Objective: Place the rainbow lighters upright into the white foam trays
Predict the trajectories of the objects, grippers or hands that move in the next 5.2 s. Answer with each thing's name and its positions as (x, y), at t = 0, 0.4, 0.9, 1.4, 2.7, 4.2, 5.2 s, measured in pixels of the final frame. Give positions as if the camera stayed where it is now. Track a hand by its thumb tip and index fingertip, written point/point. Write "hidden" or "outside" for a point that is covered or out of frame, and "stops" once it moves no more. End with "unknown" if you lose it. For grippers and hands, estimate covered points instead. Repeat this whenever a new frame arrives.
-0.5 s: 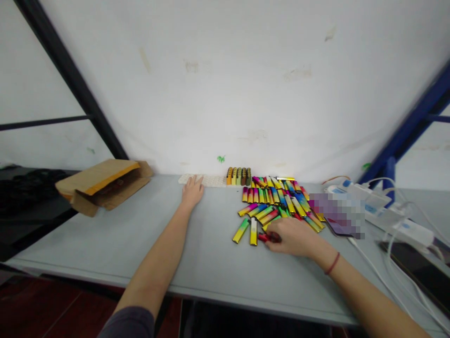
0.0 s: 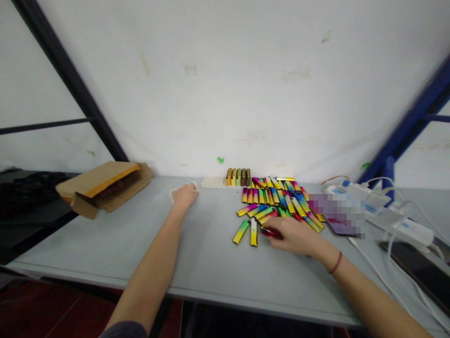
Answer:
white foam tray: (183, 192) (222, 203) (223, 211) (224, 207) stops
red and gold lighter: (273, 232) (273, 215) (289, 209) (301, 205) (215, 194) (207, 195) (207, 195)
left hand: (197, 191)/(195, 189) (227, 205)/(225, 206) (222, 225)/(222, 200) (216, 222)/(214, 198) (214, 222)/(215, 203) (212, 219)/(213, 199) (212, 219)/(214, 199)
right hand: (271, 236)/(269, 235) (268, 219)/(266, 218) (286, 193)/(286, 212) (301, 192)/(300, 207) (217, 193)/(215, 190) (241, 194)/(245, 195) (243, 197)/(244, 188)

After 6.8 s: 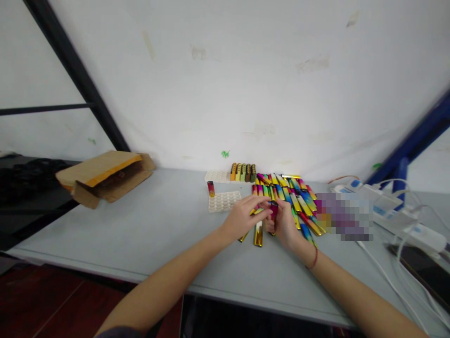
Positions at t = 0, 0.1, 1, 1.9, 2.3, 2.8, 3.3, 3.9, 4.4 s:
white foam tray: (224, 201) (224, 201) (224, 201) (224, 201) (227, 202) (225, 205) (222, 204) (232, 202) (234, 203)
magenta and gold lighter: (274, 212) (275, 212) (291, 207) (285, 209) (259, 189) (224, 192) (219, 192) (224, 190) (224, 190)
green and gold lighter: (243, 236) (243, 236) (243, 236) (243, 236) (243, 236) (243, 236) (243, 236) (243, 232) (266, 196)
left hand: (271, 211)/(273, 201) (268, 212)/(269, 200) (251, 208)/(248, 213) (200, 176)/(203, 183) (215, 215)/(215, 195) (219, 215)/(220, 196) (219, 215)/(220, 193) stops

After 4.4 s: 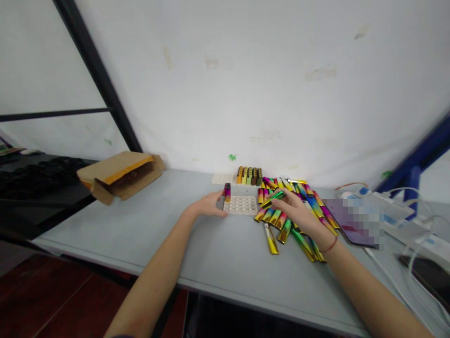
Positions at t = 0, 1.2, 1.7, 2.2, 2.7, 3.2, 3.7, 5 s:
green and gold lighter: (273, 199) hidden hidden (284, 199) (237, 196) (232, 196) stops
silver and gold lighter: (271, 239) (271, 239) (271, 239) (271, 239) (271, 239) (271, 239) (265, 231) (285, 200)

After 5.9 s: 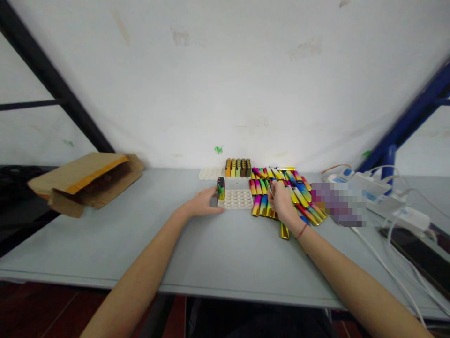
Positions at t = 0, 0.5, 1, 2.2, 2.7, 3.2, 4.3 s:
silver and gold lighter: (247, 193) (233, 194) (223, 195) stops
green and gold lighter: hidden hidden (285, 218) (283, 212) (281, 201) (278, 189) (287, 194)

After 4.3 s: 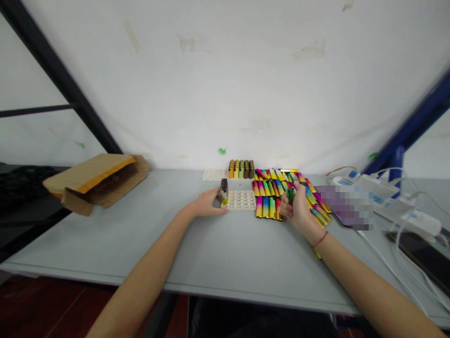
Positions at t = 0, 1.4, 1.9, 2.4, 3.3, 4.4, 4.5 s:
green and gold lighter: (290, 196) (250, 193) (225, 200) stops
green and gold lighter: (308, 241) (308, 241) (308, 241) (307, 244) (305, 247) (283, 194) (283, 194)
blue and gold lighter: (317, 242) (317, 242) (317, 242) (307, 237) (295, 230) (273, 199) (273, 199)
right hand: (293, 181)/(290, 200) (249, 193)/(249, 189) (228, 199)/(224, 192) (248, 192)/(241, 181) (299, 234)/(296, 228) (278, 197)/(275, 192) (278, 196)/(276, 192)

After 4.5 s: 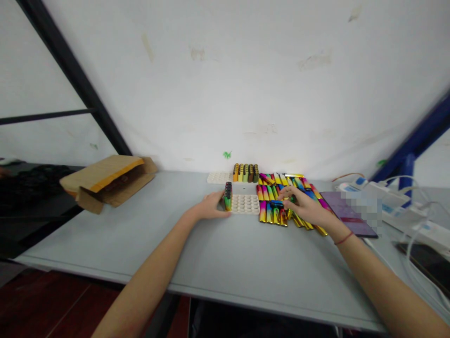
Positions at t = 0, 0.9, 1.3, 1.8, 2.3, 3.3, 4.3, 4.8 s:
white foam tray: (243, 204) (244, 204) (243, 203) (243, 203) (244, 209) (246, 215) stops
green and gold lighter: (288, 199) (287, 194) (298, 198) (295, 199) (290, 203) (242, 199) stops
left hand: (231, 214)/(229, 195) (231, 214)/(231, 193) (231, 214)/(230, 193) (230, 214)/(230, 194) (230, 221)/(232, 198) (235, 228)/(235, 203) stops
right hand: (283, 201)/(280, 197) (286, 184)/(282, 193) (296, 188)/(296, 204) (294, 191)/(295, 204) (289, 192)/(289, 208) (242, 196)/(239, 195) (280, 197)/(274, 194) unknown

